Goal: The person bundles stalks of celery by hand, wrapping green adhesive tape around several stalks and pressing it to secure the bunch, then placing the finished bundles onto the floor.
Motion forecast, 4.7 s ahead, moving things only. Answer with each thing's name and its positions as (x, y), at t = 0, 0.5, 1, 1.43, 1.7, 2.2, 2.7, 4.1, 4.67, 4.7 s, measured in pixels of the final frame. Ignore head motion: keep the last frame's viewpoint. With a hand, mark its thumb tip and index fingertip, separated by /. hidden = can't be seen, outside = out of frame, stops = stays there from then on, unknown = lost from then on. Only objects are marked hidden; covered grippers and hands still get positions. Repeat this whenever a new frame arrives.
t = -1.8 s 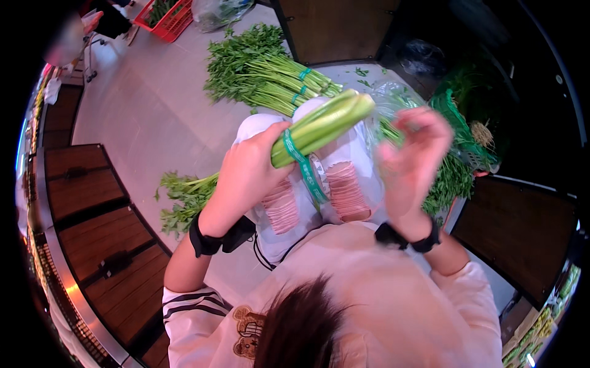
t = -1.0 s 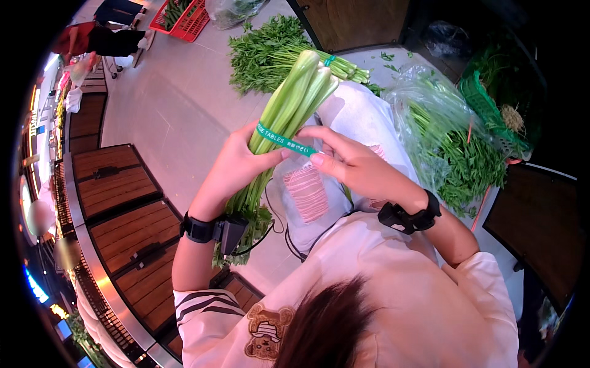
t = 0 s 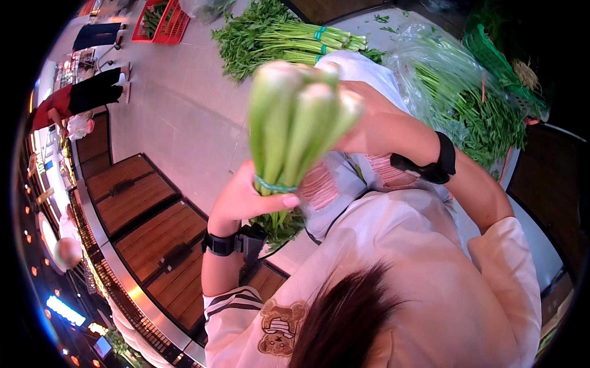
celery bunch: (276, 184) (316, 196) (298, 175) (292, 160) (284, 149) (273, 134) (274, 137) (248, 162) (253, 147) (254, 146)
green tape roll: (325, 145) (364, 141) (352, 136) (360, 191) (376, 169) (354, 149) (328, 173) (308, 127) (324, 122) (324, 122)
left hand: (292, 205)/(302, 164) (342, 203)/(343, 181) (331, 161)/(330, 152) (318, 144)/(313, 115) (304, 140)/(300, 107) (293, 125)/(285, 98) (293, 124)/(284, 100) (253, 165)/(272, 132) (271, 140)/(283, 115) (273, 139)/(283, 115)
right hand: (305, 141)/(286, 103) (369, 136)/(348, 120) (349, 146)/(317, 115) (373, 242)/(343, 240) (377, 161)/(362, 130) (347, 147)/(322, 132) (327, 136)/(305, 145) (289, 136)/(286, 124) (310, 129)/(310, 132) (311, 128)/(310, 132)

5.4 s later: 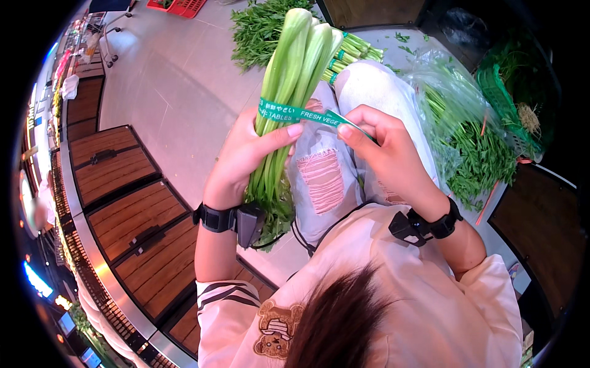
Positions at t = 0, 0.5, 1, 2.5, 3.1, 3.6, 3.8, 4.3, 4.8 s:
celery bunch: (277, 133) (303, 184) (324, 222) (304, 164) (305, 146) (297, 143) (295, 138) (307, 139) (306, 140)
green tape roll: (350, 132) (312, 128) (362, 154) (411, 191) (374, 171) (369, 176) (379, 184) (338, 206) (328, 212)
left hand: (303, 131)/(307, 107) (328, 221)/(331, 178) (343, 226)/(346, 204) (332, 147)/(327, 133) (330, 148)/(324, 104) (326, 143)/(312, 75) (320, 138)/(305, 80) (336, 135)/(330, 105) (332, 115)/(328, 105)
right hand: (340, 132)/(340, 134) (345, 167)/(331, 146) (371, 183)/(366, 177) (402, 247)/(405, 236) (378, 176)/(376, 151) (369, 180)/(346, 136) (379, 185)/(346, 156) (330, 219)/(308, 163) (325, 221)/(312, 174)

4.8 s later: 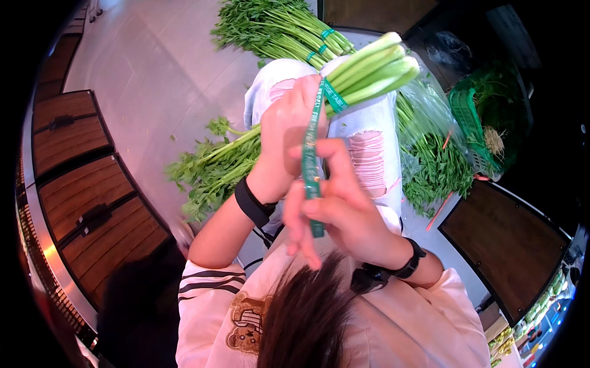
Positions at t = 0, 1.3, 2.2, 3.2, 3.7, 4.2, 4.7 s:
celery bunch: (286, 120) (293, 117) (266, 173) (146, 170) (162, 118) (213, 44) (279, 30)
green tape roll: (313, 193) (364, 170) (334, 148) (405, 95) (365, 93) (326, 31) (331, 60)
left hand: (317, 99)/(317, 89) (316, 110)/(307, 84) (288, 193)/(290, 165) (114, 195)/(117, 156) (160, 100)/(145, 76) (267, 48)/(286, 31) (279, 28)/(285, 24)
right hand: (309, 202)/(299, 152) (358, 170)/(355, 163) (316, 187)/(309, 181) (409, 91)/(408, 99) (350, 94)/(353, 97) (306, 69)/(326, 28) (316, 66)/(327, 53)

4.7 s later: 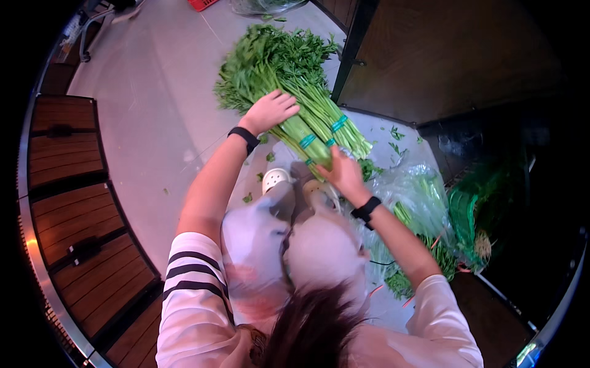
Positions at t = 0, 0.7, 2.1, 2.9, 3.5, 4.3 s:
celery bunch: (284, 115) (289, 121) (264, 139) (278, 114) (278, 120) (285, 124)
green tape roll: (336, 184) (336, 166) (373, 203) (372, 211) (364, 209) (365, 217)
left hand: (285, 112)/(293, 107) (276, 122)/(281, 115) (284, 148)/(281, 155) (300, 120)/(295, 127) (301, 130)/(294, 133) (307, 129)/(293, 136)
right hand: (319, 167)/(333, 151) (318, 176)/(320, 162) (373, 197)/(378, 191) (378, 198)/(380, 198) (375, 199)/(374, 201) (373, 204)/(375, 203)

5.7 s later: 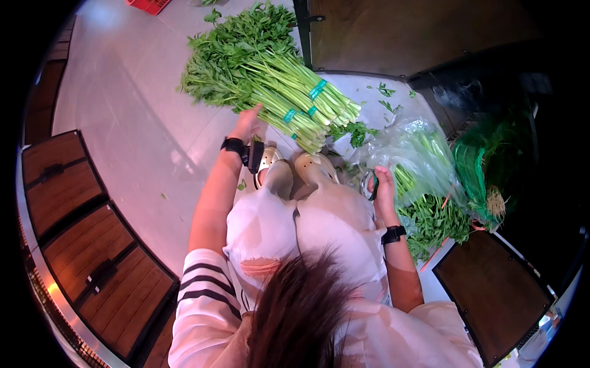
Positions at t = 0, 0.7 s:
celery bunch: (263, 98) (265, 177)
green tape roll: (371, 185) (290, 257)
left hand: (258, 102)/(249, 110) (293, 280)/(297, 271)
right hand: (377, 169)/(375, 167) (311, 283)/(304, 279)

